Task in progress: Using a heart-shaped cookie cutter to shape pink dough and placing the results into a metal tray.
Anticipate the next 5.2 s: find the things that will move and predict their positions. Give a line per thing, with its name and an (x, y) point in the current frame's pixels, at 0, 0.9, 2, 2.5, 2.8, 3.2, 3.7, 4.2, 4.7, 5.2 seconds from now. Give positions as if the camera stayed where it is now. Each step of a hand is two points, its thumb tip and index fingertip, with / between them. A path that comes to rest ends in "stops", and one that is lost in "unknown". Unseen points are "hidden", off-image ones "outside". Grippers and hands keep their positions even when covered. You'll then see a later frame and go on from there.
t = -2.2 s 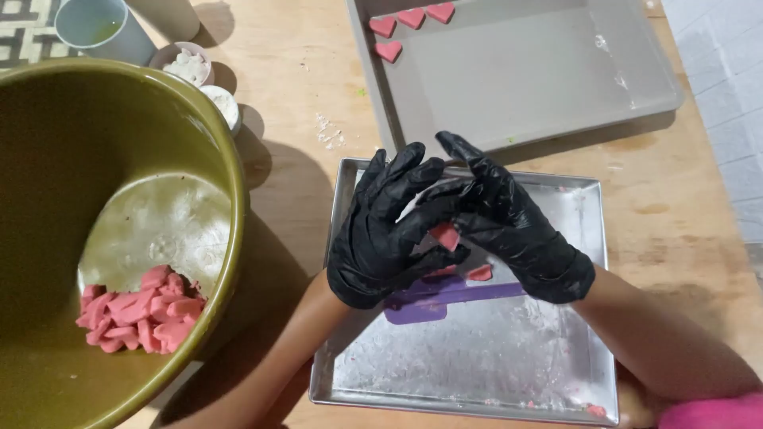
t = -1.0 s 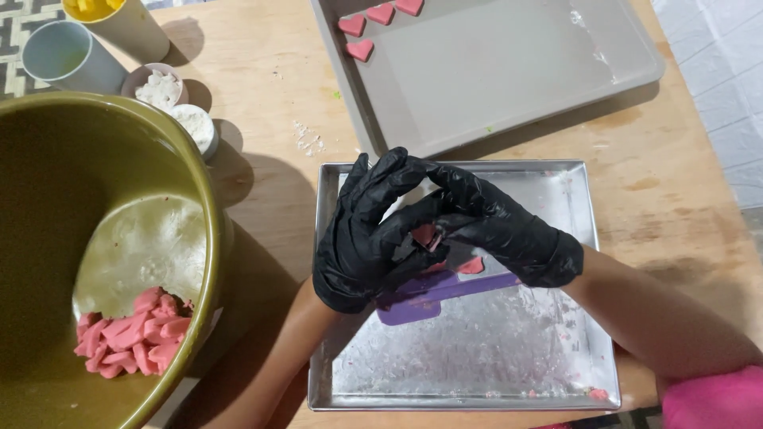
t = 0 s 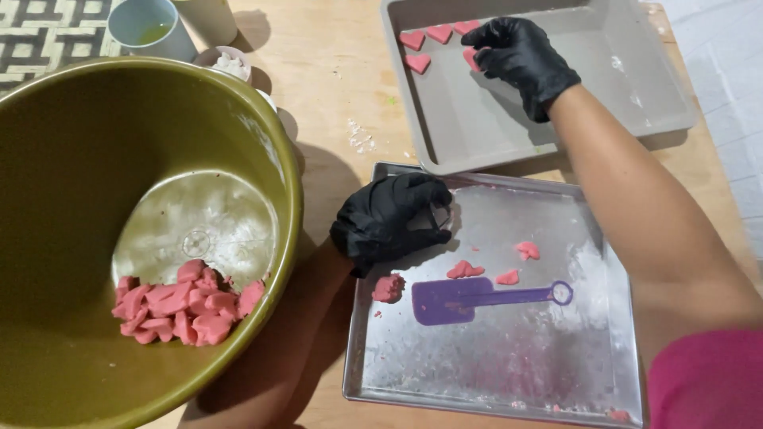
heart-shaped metal cookie cutter: (441, 214) (443, 212) (441, 212) (443, 213) (436, 212) (439, 211) (441, 215) (428, 215) (421, 217) (421, 217)
pink dough heart: (472, 58) (443, 54) stops
small wad of pink dough scraps: (508, 276) (508, 276) (508, 276) (508, 276) (508, 276) (508, 276) (508, 276) (508, 276) (480, 248) (460, 252)
left hand: (444, 220)/(444, 205) (449, 235)/(444, 204) (444, 221)/(444, 203) (449, 235)/(445, 206) (440, 231)/(439, 202) (443, 233)/(443, 201) (454, 236)/(451, 196) (448, 253)/(466, 189) (398, 193)/(395, 166) (396, 180)/(379, 166)
right hand: (477, 52)/(468, 42) (445, 53)/(443, 38) (458, 40)/(451, 27) (478, 20)/(482, 25) (484, 46)/(475, 15) (465, 34)/(467, 12) (473, 52)/(474, 34) (499, 279)/(501, 241) (474, 252)/(468, 241) (446, 274)/(428, 253)

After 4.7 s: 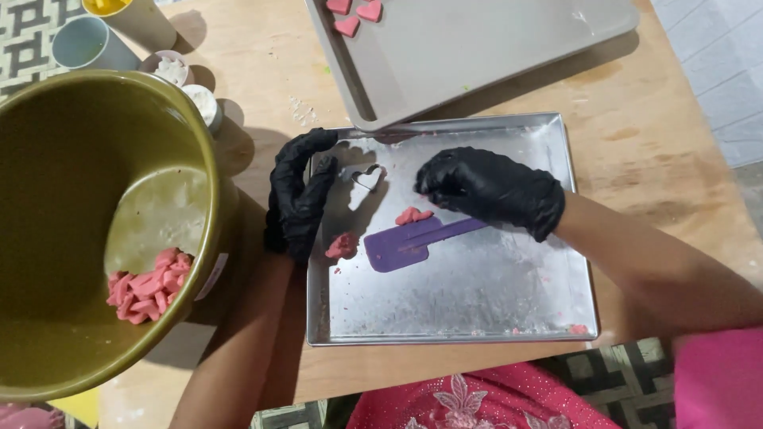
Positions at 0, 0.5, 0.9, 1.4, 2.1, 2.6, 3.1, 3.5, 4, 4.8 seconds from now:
small wad of pink dough scraps: (427, 198) (404, 204) (413, 194) (420, 186) (431, 176) (420, 181) (329, 254) (338, 246) (348, 244) (452, 148)
left hand: (332, 158)/(325, 133) (332, 147)/(317, 136) (329, 155)/(321, 141) (328, 158)/(323, 142) (329, 159)/(325, 143) (322, 161)/(324, 148) (320, 165)/(322, 147) (330, 155)/(325, 139) (323, 159)/(322, 144) (322, 160)/(330, 144)
right hand: (422, 202)/(417, 193) (395, 227)/(374, 210) (411, 202)/(395, 184) (409, 203)/(391, 174) (435, 187)/(412, 168) (430, 192)/(404, 173) (328, 258)/(309, 239) (342, 253)/(337, 240) (349, 247)/(358, 237) (454, 153)/(440, 155)

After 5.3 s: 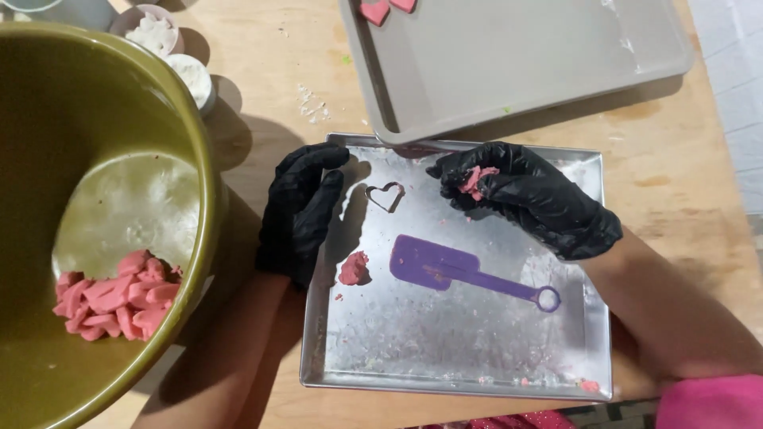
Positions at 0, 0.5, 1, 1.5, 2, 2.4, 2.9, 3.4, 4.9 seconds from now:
small wad of pink dough scraps: (477, 181) (487, 174) (435, 225) (464, 210) (437, 237) (474, 162) (474, 180) (489, 181) (445, 163)
right hand: (470, 178)/(454, 167) (457, 177)/(453, 175) (428, 235)/(412, 210) (468, 224)/(446, 202) (436, 243)/(418, 230) (466, 161)/(463, 144) (483, 153)/(462, 158) (477, 158)/(471, 166) (443, 168)/(458, 146)

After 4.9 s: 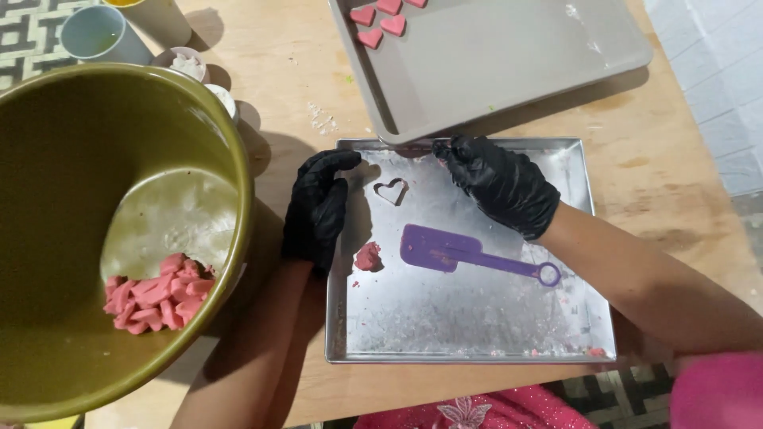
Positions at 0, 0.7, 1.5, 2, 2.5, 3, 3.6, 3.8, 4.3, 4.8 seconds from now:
small wad of pink dough scraps: (444, 161) (453, 164) (477, 143) (467, 179) (459, 185) (469, 172) (481, 155) (486, 150) (496, 151) (499, 153)
right hand: (442, 166)/(453, 145) (464, 168)/(454, 149) (472, 144)/(470, 135) (472, 180)/(463, 166) (463, 193)/(443, 168) (466, 192)/(442, 174) (473, 169)/(457, 150) (475, 152)/(465, 132) (474, 151)/(476, 133) (472, 156)/(481, 141)

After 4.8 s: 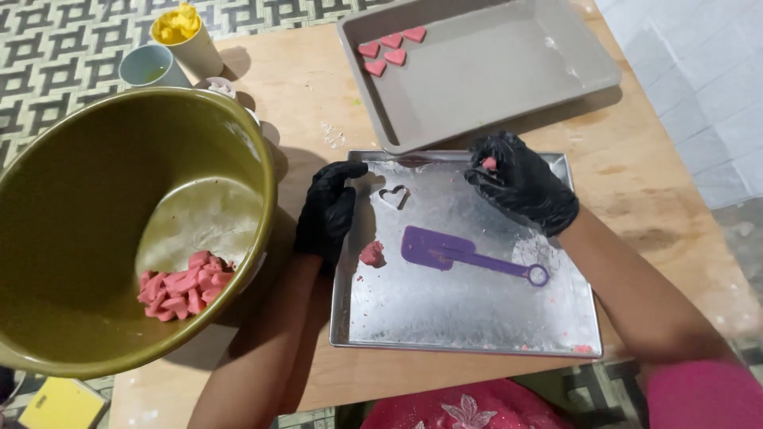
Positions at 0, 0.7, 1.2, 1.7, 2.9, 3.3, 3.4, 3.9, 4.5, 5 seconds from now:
small wad of pink dough scraps: (489, 163) (486, 180) (486, 188) (485, 198) (490, 173) (496, 179) (491, 184) (492, 191) (493, 200) (496, 187)
left hand: (347, 189)/(356, 167) (347, 201)/(358, 178) (347, 233)/(353, 214) (350, 208)/(358, 190) (351, 187)/(360, 169) (353, 188)/(363, 173) (353, 188)/(363, 172) (356, 192)/(367, 176) (372, 174)/(376, 179) (355, 192)/(365, 175)
right hand: (465, 167)/(473, 153) (480, 178)/(469, 168) (471, 199)/(451, 184) (466, 217)/(450, 179) (480, 181)/(467, 164) (463, 190)/(466, 160) (464, 187)/(463, 169) (474, 211)/(502, 213) (478, 203)/(461, 182) (469, 201)/(475, 188)

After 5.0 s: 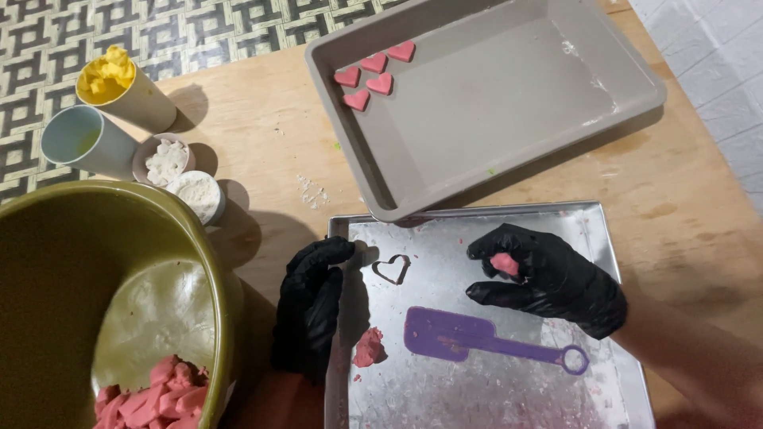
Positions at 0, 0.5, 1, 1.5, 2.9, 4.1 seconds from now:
left hand: (334, 274)/(345, 252) (335, 276)/(347, 253) (334, 276)/(347, 253) (337, 264)/(345, 244) (336, 270)/(346, 247) (335, 260)/(343, 237)
right hand: (473, 279)/(479, 265) (475, 274)/(477, 274) (470, 273)/(464, 247) (473, 257)/(459, 236) (494, 249)/(475, 246) (470, 253)/(458, 245)

